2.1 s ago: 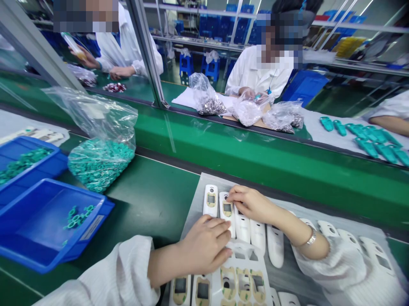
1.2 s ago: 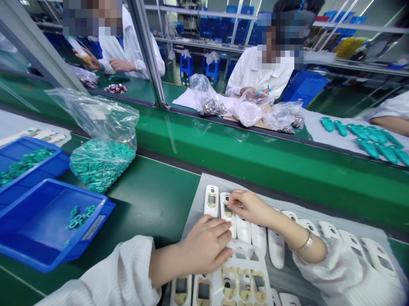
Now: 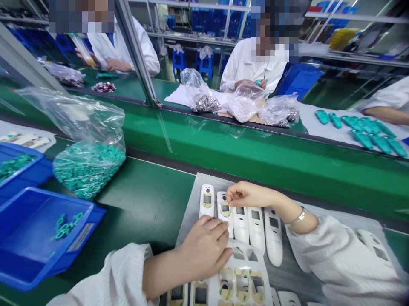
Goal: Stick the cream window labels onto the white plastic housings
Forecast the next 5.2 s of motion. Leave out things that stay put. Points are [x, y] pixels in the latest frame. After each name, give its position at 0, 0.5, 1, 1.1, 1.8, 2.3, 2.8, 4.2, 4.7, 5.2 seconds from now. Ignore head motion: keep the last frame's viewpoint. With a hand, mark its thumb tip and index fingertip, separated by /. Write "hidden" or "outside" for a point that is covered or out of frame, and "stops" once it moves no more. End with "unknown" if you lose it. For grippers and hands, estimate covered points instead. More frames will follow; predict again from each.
left hand: [234, 251]/[229, 235] [234, 251]/[229, 234] [234, 251]/[230, 234] [234, 251]/[230, 234] [233, 251]/[230, 234] [234, 249]/[231, 225] [235, 250]/[231, 224] [234, 249]/[231, 223] [235, 251]/[232, 224] [232, 251]/[232, 238]
right hand: [230, 206]/[232, 206] [229, 206]/[231, 206] [229, 205]/[231, 206] [229, 205]/[231, 205] [229, 206]/[231, 206] [231, 206]/[230, 207] [231, 204]/[230, 206] [226, 208]/[222, 206] [237, 211]/[225, 204] [246, 223]/[237, 213]

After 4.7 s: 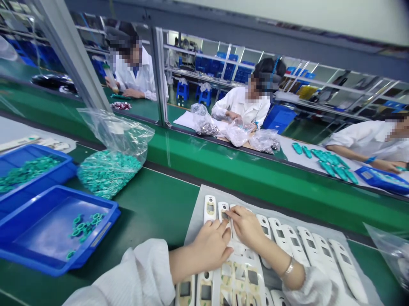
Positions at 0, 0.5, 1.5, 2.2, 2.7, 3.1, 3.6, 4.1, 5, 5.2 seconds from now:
backing sheet of cream window labels: [238, 275] [238, 275] outside outside outside outside [263, 299] [256, 274] stops
cream window label: hidden hidden hidden hidden [263, 304] [260, 297] [275, 245] [241, 217] stops
left hand: [234, 249]/[231, 228] [233, 248]/[232, 239] [246, 269]/[245, 267] outside [259, 303]/outside [256, 305]/[252, 305] [247, 275]/[238, 282] [241, 253]/[239, 248] stops
right hand: [235, 218]/[225, 212] [243, 224]/[235, 217] outside/[276, 276] outside/[269, 293] outside/[264, 302] [269, 297]/[262, 297] [279, 241]/[280, 247] [243, 211]/[244, 216] stops

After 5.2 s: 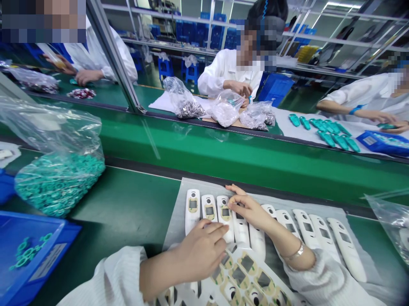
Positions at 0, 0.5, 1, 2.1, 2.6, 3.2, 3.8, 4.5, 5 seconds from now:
backing sheet of cream window labels: [243, 277] [243, 277] [243, 277] [243, 277] [243, 277] [249, 295] [249, 302] [252, 298] [253, 294]
cream window label: hidden hidden hidden hidden hidden hidden [238, 254] [258, 222] [241, 217]
left hand: [227, 254]/[224, 245] [228, 254]/[224, 243] [231, 250]/[225, 239] [232, 250]/[225, 239] [231, 252]/[225, 240] [231, 254]/[231, 250] [236, 255]/[230, 265] [239, 258]/[230, 261] [236, 255]/[233, 250]
right hand: [228, 204]/[230, 210] [228, 206]/[229, 210] [227, 205]/[229, 209] [232, 210]/[221, 208] [239, 213]/[226, 209] [243, 259]/[236, 251] [247, 259]/[238, 256] [260, 218]/[264, 224] [244, 207]/[245, 214]

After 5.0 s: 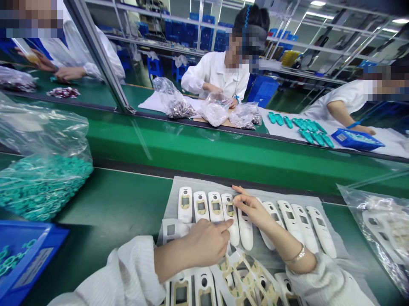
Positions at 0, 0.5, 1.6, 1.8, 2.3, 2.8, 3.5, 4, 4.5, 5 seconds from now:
right hand: [232, 200]/[234, 207] [232, 200]/[233, 206] [232, 202]/[233, 207] [233, 202]/[235, 208] [241, 199]/[242, 206] [233, 201]/[235, 208] [233, 203]/[234, 209] [232, 203]/[232, 207] [239, 207]/[230, 202] [241, 210]/[229, 205]

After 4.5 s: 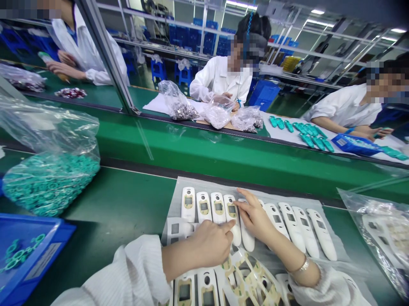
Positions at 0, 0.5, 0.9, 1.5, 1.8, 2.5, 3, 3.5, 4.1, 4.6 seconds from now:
backing sheet of cream window labels: [244, 277] [244, 277] [244, 277] [244, 277] [244, 277] [244, 277] [246, 279] outside outside outside
left hand: [229, 244]/[227, 239] [229, 245]/[228, 238] [229, 245]/[227, 239] [229, 244]/[228, 238] [229, 244]/[227, 238] [230, 245]/[228, 239] [235, 248]/[231, 251] [241, 292]/[252, 277] [250, 300]/[256, 291] [255, 295]/[252, 299]
right hand: [241, 208]/[233, 203] [244, 210]/[231, 206] [239, 215]/[229, 217] [239, 211]/[226, 206] [246, 210]/[233, 205] [245, 217]/[234, 210] [251, 252]/[243, 238] [273, 293]/[261, 273] [265, 304]/[253, 290] outside/[256, 305]

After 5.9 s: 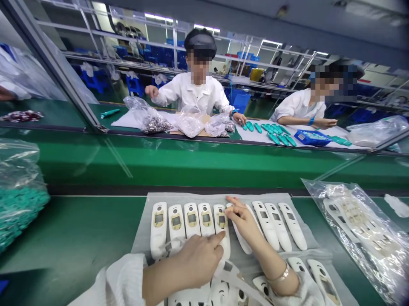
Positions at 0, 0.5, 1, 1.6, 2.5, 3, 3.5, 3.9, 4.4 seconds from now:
right hand: [227, 211]/[226, 218] [226, 211]/[225, 218] [226, 212]/[225, 219] [225, 213]/[223, 219] [231, 214]/[225, 208] [232, 218]/[222, 217] [230, 221]/[217, 216] [238, 225]/[223, 221] [232, 222]/[226, 213]

